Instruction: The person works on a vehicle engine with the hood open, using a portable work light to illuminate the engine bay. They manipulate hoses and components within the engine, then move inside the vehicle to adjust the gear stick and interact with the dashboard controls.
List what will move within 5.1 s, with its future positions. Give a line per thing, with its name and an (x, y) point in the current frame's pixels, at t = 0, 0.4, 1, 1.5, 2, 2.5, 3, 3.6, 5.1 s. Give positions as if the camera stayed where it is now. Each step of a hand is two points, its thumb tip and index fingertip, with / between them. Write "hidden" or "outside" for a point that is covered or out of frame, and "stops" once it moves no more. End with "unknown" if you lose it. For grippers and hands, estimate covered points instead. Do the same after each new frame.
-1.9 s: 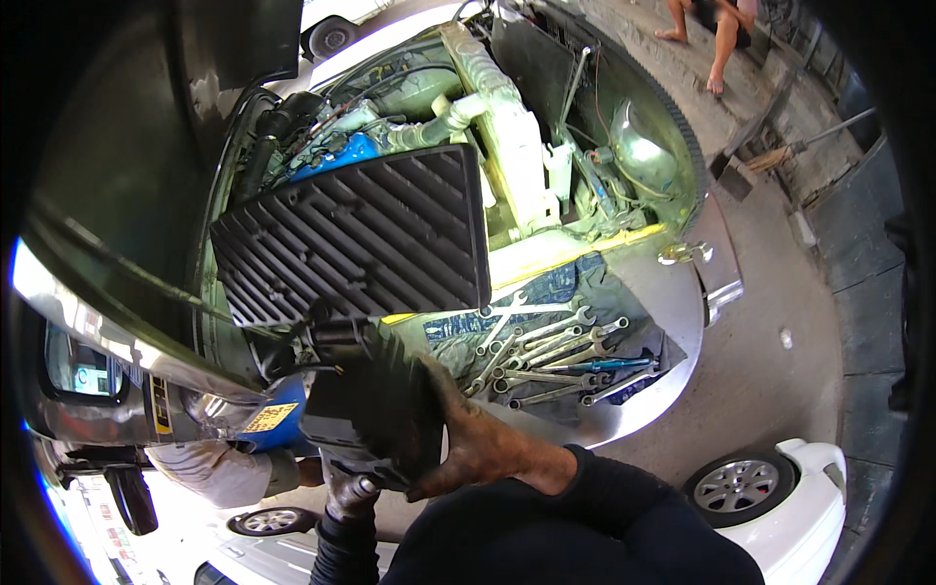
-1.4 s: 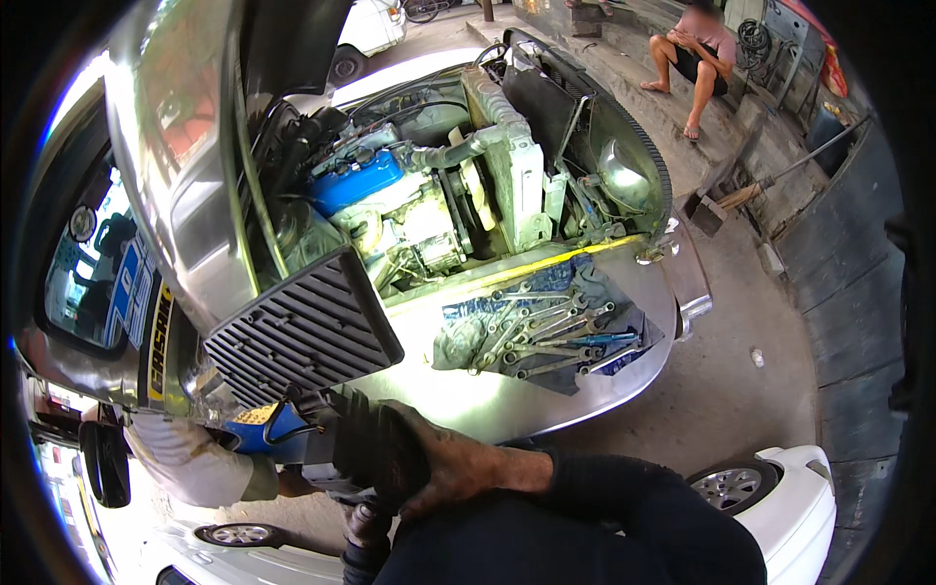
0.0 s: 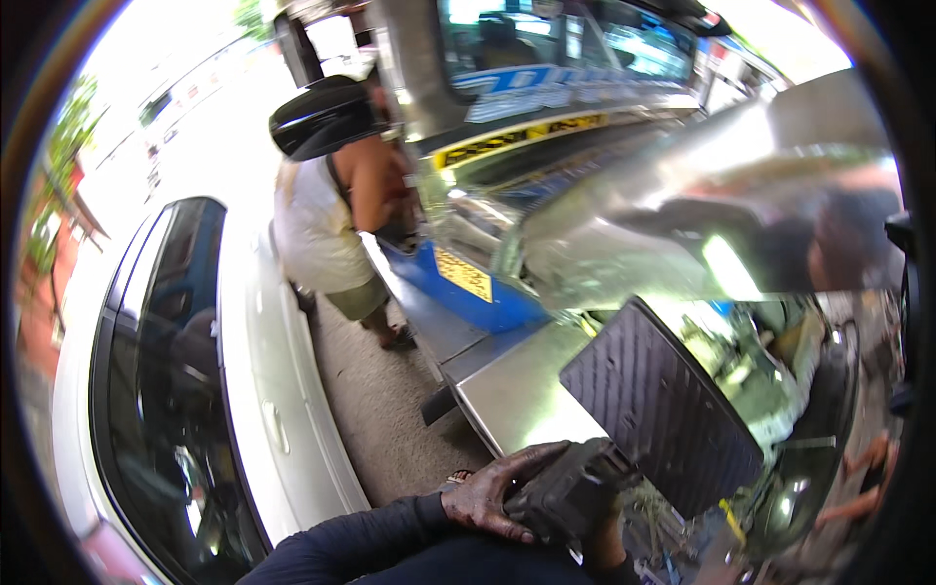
black portable LED work light: (632, 439) (549, 396) (448, 336) (453, 310) (457, 293) (404, 263) (388, 271) (364, 266) (602, 372)
left hand: (530, 546)/(560, 443) (462, 518)/(469, 410) (347, 440)/(373, 349) (359, 410)/(382, 323) (367, 387)/(389, 308) (336, 342)/(348, 289) (337, 333)/(343, 282) (331, 311)/(324, 283) (543, 402)/(559, 345)
right hand: (598, 482)/(567, 462) (544, 432)/(502, 421) (433, 385)/(421, 376) (432, 369)/(427, 359) (423, 359)/(426, 345) (371, 347)/(391, 314) (359, 344)/(374, 317) (377, 295)/(357, 300) (634, 523)/(641, 513)

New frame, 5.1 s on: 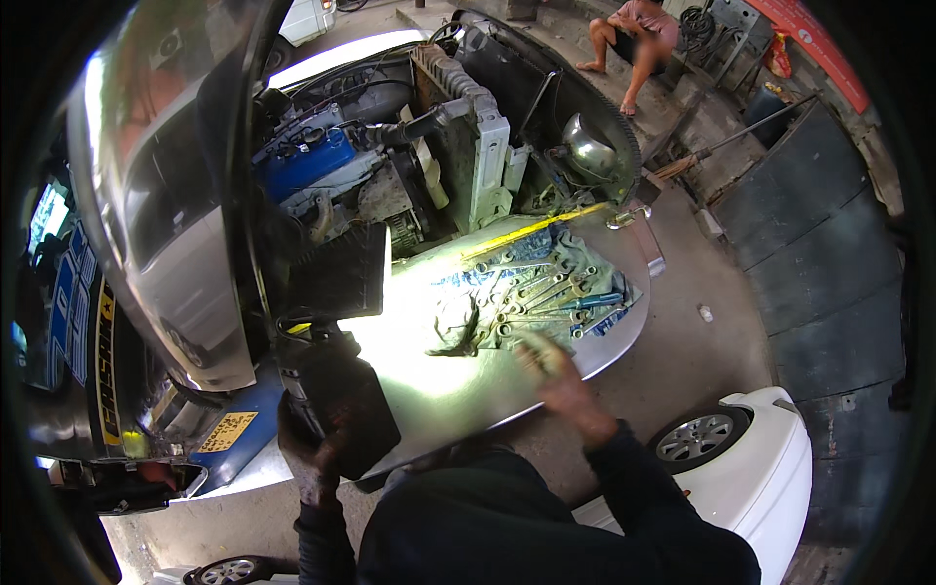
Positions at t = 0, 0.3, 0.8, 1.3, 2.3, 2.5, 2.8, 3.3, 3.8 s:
black portable LED work light: (331, 348) (320, 339) (334, 329) (328, 311) (337, 315) (344, 319) (341, 314) (345, 319) (340, 300)
left hand: (342, 430)/(293, 386) (341, 407)/(288, 378) (359, 390)/(300, 370) (346, 358)/(287, 350) (371, 366)/(303, 367) (377, 375)/(306, 366) (379, 365)/(308, 362) (383, 375)/(308, 368) (379, 350)/(307, 354)
right hand: (518, 350)/(512, 334) (590, 314)/(601, 288) (567, 340)/(582, 304) (575, 339)/(591, 310) (575, 346)/(588, 315) (574, 342)/(588, 313) (578, 350)/(586, 314) (575, 346)/(586, 312) (569, 346)/(582, 312)

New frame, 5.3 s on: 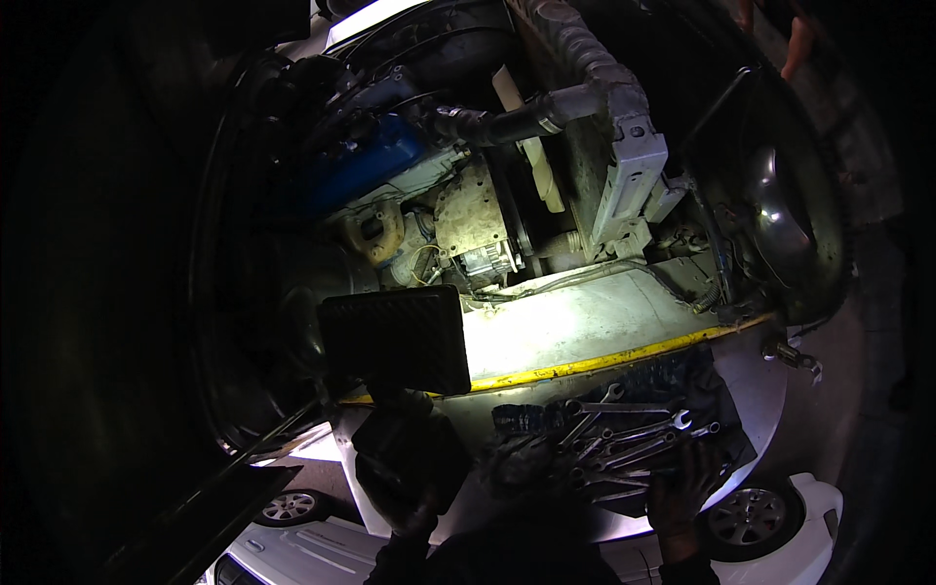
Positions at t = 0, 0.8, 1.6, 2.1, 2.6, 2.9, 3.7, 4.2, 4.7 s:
left hand: (441, 487)/(363, 450) (431, 478)/(363, 443) (420, 458)/(358, 435) (420, 462)/(361, 437) (429, 457)/(359, 433) (417, 464)/(365, 428) (437, 472)/(357, 446) stops

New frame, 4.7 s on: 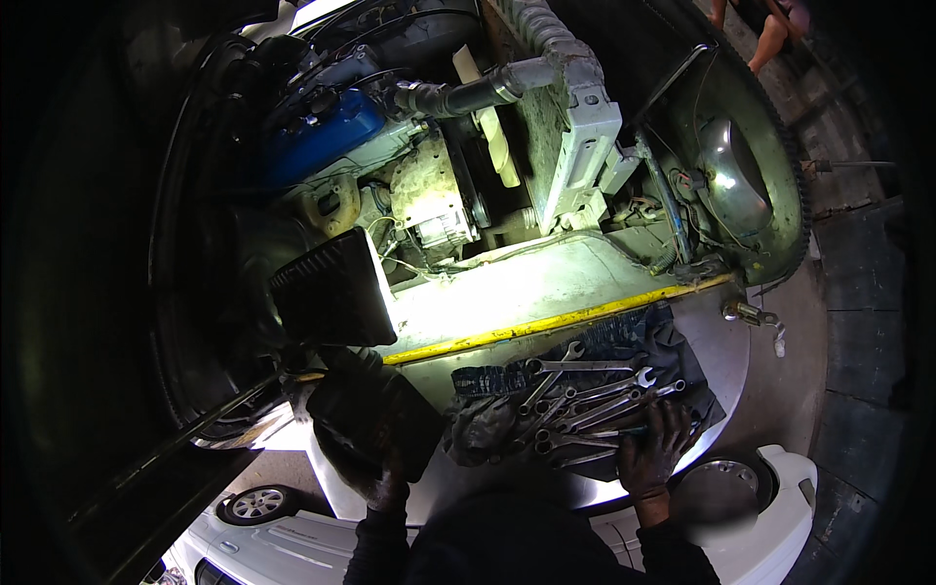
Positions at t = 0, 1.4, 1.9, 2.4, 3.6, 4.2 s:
black portable LED work light: (351, 348) (351, 349) (353, 354) (360, 385) (301, 571) (257, 537)
left hand: (400, 442)/(317, 421) (400, 446)/(316, 421) (397, 443)/(320, 426) (410, 451)/(340, 439) outside/(290, 567) (278, 568)/(256, 544)
right hand: (626, 436)/(656, 402) (626, 436)/(656, 402) (629, 442)/(657, 408) (629, 452)/(661, 417) (525, 472)/(534, 440) (327, 512)/(323, 501)

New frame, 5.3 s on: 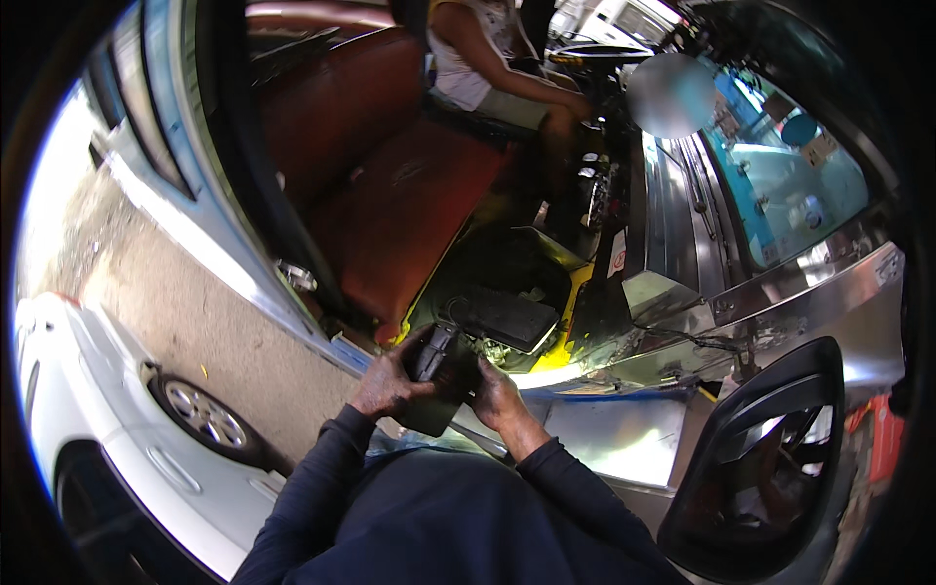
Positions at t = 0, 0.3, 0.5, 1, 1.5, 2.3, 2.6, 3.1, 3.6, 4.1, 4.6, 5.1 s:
black portable LED work light: (468, 348) (472, 311) (468, 293) (478, 267) (502, 241) (528, 245) (524, 248) (515, 238) (517, 203) stops
left hand: (440, 386)/(428, 325) (435, 342)/(436, 285) (425, 323)/(435, 268) (445, 310)/(431, 260) (479, 257)/(468, 230) (498, 223)/(511, 201) (501, 228)/(513, 214) (518, 226)/(530, 213) (528, 216)/(529, 215) (529, 212)/(526, 214) (529, 219)/(527, 217) (526, 219)/(526, 215)
right hand: (481, 353)/(462, 351) (477, 325)/(470, 321) (473, 307)/(468, 305) (473, 279)/(456, 279) (492, 259)/(490, 258) (514, 293)/(512, 294) (511, 288)/(507, 290) (508, 287)/(502, 288) (567, 260)/(572, 260) (586, 261)/(591, 261) stops

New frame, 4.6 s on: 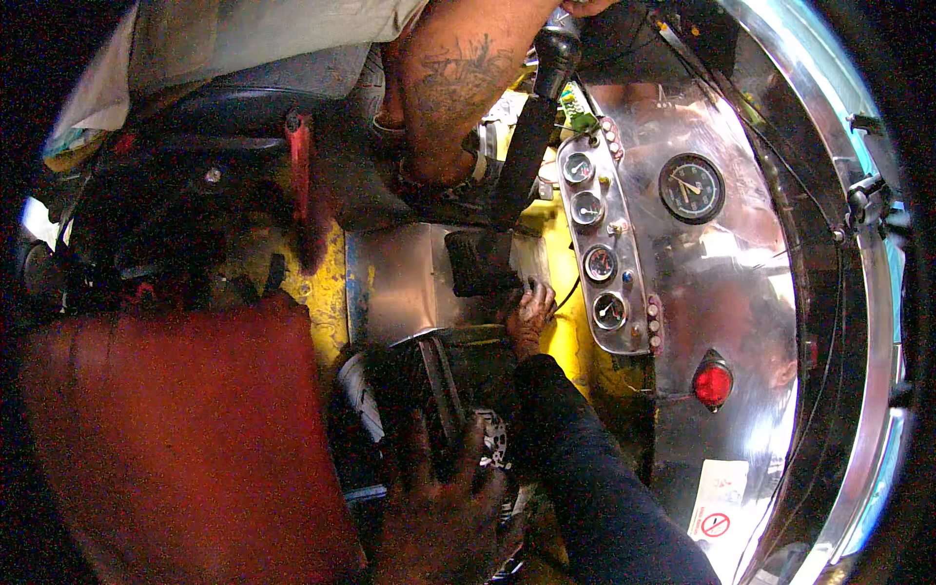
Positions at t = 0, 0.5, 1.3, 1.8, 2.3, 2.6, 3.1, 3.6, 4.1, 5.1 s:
left hand: (529, 512)/(497, 464) (518, 509)/(493, 460) (515, 509)/(497, 460) (508, 517)/(494, 464) (513, 514)/(499, 470) (514, 516)/(499, 475) (517, 522)/(505, 474) (481, 491)/(483, 446) (517, 515)/(503, 464) (543, 532)/(516, 489)
right hand: (528, 290)/(533, 281) (527, 291)/(533, 281) (541, 232)/(543, 222) (525, 228)/(538, 211) (510, 206)/(515, 188) (511, 205)/(511, 185) (512, 215)/(522, 197) stops

